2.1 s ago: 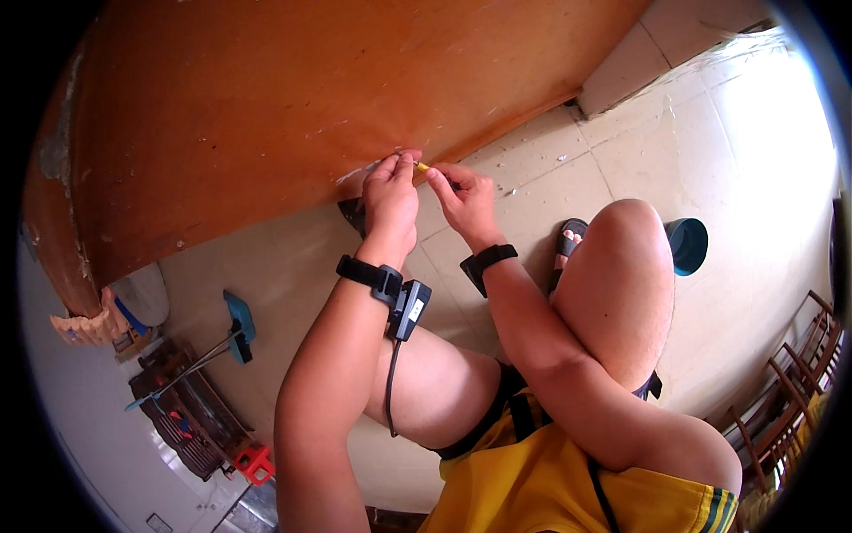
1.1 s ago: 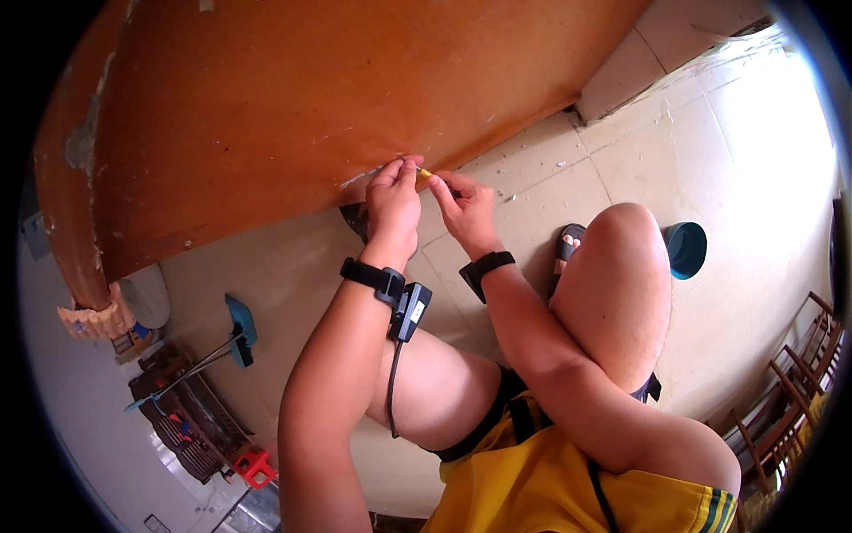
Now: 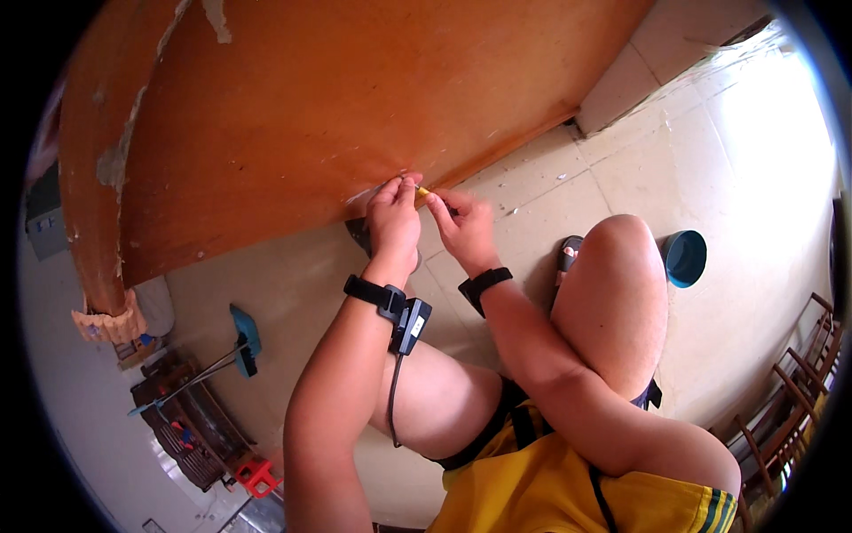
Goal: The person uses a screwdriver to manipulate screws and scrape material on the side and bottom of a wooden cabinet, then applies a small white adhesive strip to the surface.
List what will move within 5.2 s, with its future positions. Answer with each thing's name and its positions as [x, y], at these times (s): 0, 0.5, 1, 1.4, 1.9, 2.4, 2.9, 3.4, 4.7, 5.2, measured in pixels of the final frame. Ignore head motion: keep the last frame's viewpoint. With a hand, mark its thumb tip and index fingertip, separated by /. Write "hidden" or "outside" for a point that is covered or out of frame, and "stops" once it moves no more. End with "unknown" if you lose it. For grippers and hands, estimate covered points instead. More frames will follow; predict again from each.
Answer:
yellow screwdriver with clear handle: [426, 193] [425, 194] [427, 195] [416, 197] [430, 199] [433, 205] [445, 194] [441, 194] [466, 256] [427, 220]
left hand: [408, 177]/[420, 179] [407, 179]/[419, 178] [408, 179]/[418, 177] [404, 179]/[411, 175] [414, 177]/[416, 174] [410, 178]/[419, 176] [419, 182]/[429, 179] [422, 176]/[432, 176] [392, 186]/[396, 185] [388, 176]/[392, 175]
right hand: [430, 198]/[434, 198] [430, 201]/[433, 202] [432, 200]/[434, 200] [421, 208]/[419, 217] [421, 207]/[423, 222] [436, 222]/[436, 224] [450, 205]/[459, 209] [447, 201]/[457, 211] [461, 268]/[453, 286] [433, 236]/[441, 250]

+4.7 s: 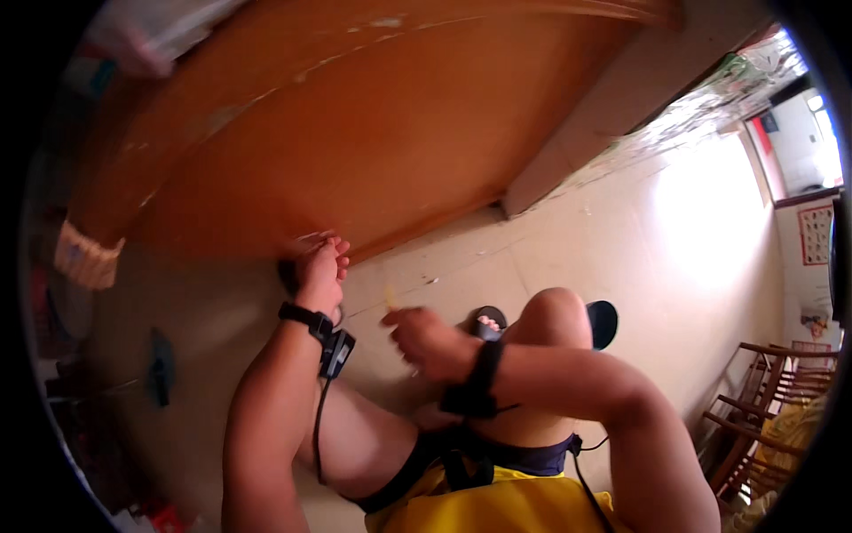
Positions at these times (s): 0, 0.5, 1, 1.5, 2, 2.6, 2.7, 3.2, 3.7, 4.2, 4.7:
yellow screwdriver with clear handle: [391, 304] [362, 268] [358, 259] [371, 241] [378, 236] [372, 233] [372, 230] [367, 230] stops
left hand: [334, 236]/[338, 237] [333, 226]/[336, 226] [328, 232]/[334, 229] [322, 237]/[323, 236] [339, 238]/[343, 238] [340, 232]/[344, 230] [341, 231]/[345, 229] [340, 230]/[344, 226] [350, 229]/[353, 226] [345, 233]/[347, 231] [344, 236]/[346, 232]
right hand: [386, 313]/[378, 329] [366, 282]/[370, 296] [363, 274]/[373, 275] [382, 252]/[382, 244] [392, 244]/[389, 233] [391, 244]/[386, 229] [391, 243]/[385, 228] [390, 237]/[386, 230] [391, 242]/[383, 231] stops

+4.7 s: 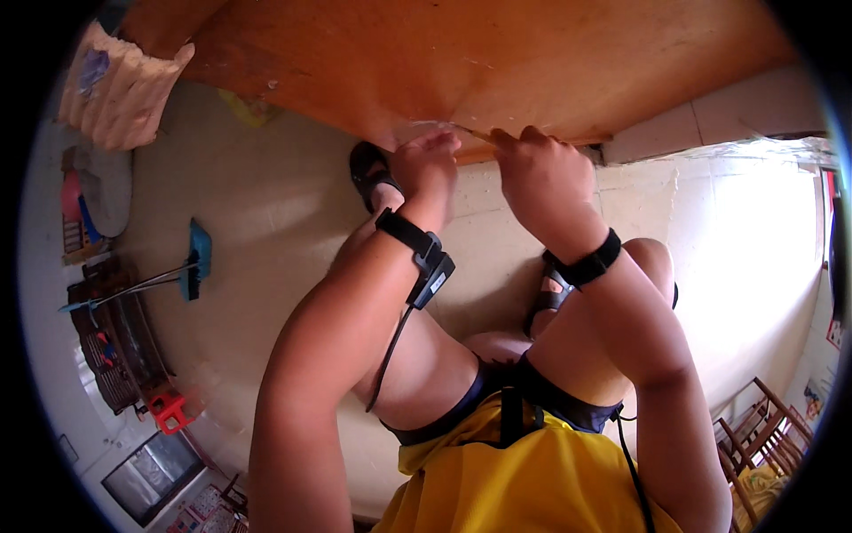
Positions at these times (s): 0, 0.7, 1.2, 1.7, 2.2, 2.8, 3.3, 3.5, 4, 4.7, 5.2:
yellow screwdriver with clear handle: [487, 139] [473, 140] [488, 137] [501, 144] [473, 155] [470, 142] [500, 151] [498, 155] [499, 159] [503, 158] [497, 150]
left hand: [454, 138]/[455, 135] [442, 133]/[444, 132] [418, 119]/[421, 120] [425, 119]/[427, 114] [406, 131]/[407, 130] [422, 125]/[426, 126] [428, 128]/[427, 127] stops
right hand: [515, 162]/[506, 149] [502, 160]/[498, 152] [513, 154]/[515, 155] [531, 158]/[530, 164] [514, 176]/[513, 180] [487, 162]/[490, 166] [524, 165]/[521, 167] [524, 169]/[521, 171] [517, 171]/[521, 171] [529, 171]/[523, 172] [519, 168]/[518, 160]

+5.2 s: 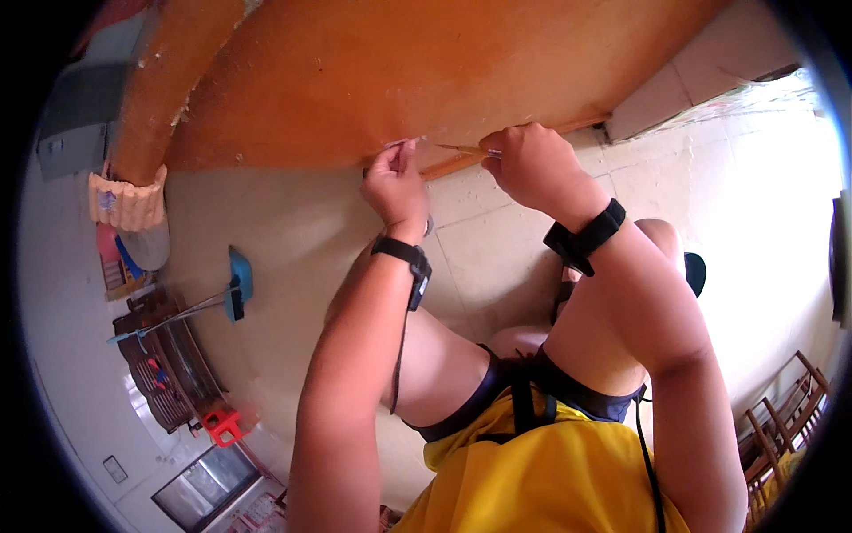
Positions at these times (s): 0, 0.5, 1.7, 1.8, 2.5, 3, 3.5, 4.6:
yellow screwdriver with clear handle: [473, 151] [445, 151] [437, 150] stops
left hand: [407, 141]/[406, 146] [381, 148]/[384, 154] [396, 145]/[405, 144] [397, 145]/[405, 143] [401, 143]/[409, 137] [411, 152]/[414, 148] [393, 152]/[398, 155] [392, 142]/[403, 153]
right hand: [497, 165]/[497, 157] [464, 160]/[465, 155] [451, 160]/[445, 146] [452, 159]/[446, 145] [451, 156]/[447, 142] [459, 159]/[453, 148] [458, 159]/[453, 145] [462, 155]/[458, 141]

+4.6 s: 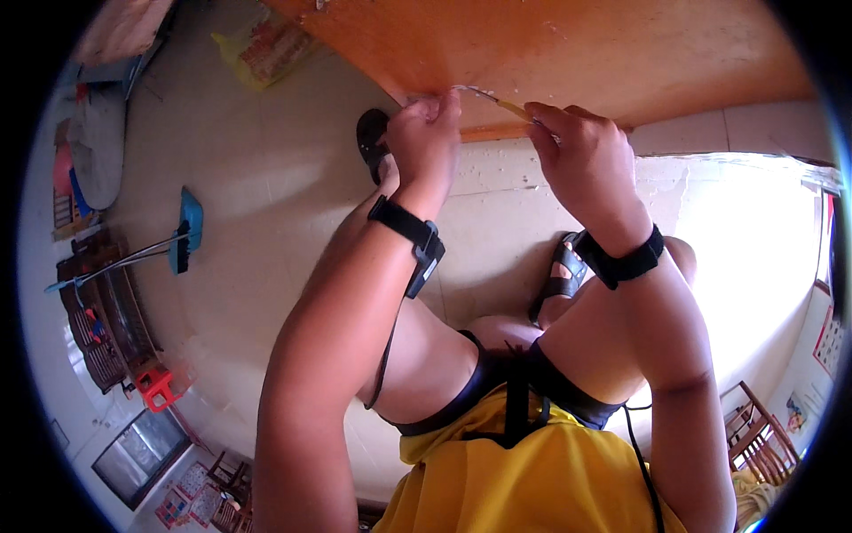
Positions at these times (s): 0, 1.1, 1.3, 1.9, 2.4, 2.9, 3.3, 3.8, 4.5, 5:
yellow screwdriver with clear handle: [519, 112] [396, 141] [394, 140] [412, 129] [399, 137] [411, 141] [389, 174] [408, 177] [403, 176] [403, 172]
left hand: [451, 92]/[455, 108] [384, 172]/[377, 147] [380, 163]/[373, 142] [388, 147]/[383, 131] [385, 160]/[379, 146] [392, 165]/[385, 156] [377, 184]/[365, 180] [400, 184]/[386, 179] stops
right hand: [542, 128]/[539, 113] [409, 118]/[389, 133] [406, 115]/[384, 130] [412, 109]/[390, 123] [403, 116]/[384, 135] [414, 116]/[397, 144] [455, 102]/[460, 106] [456, 92]/[459, 99] stops

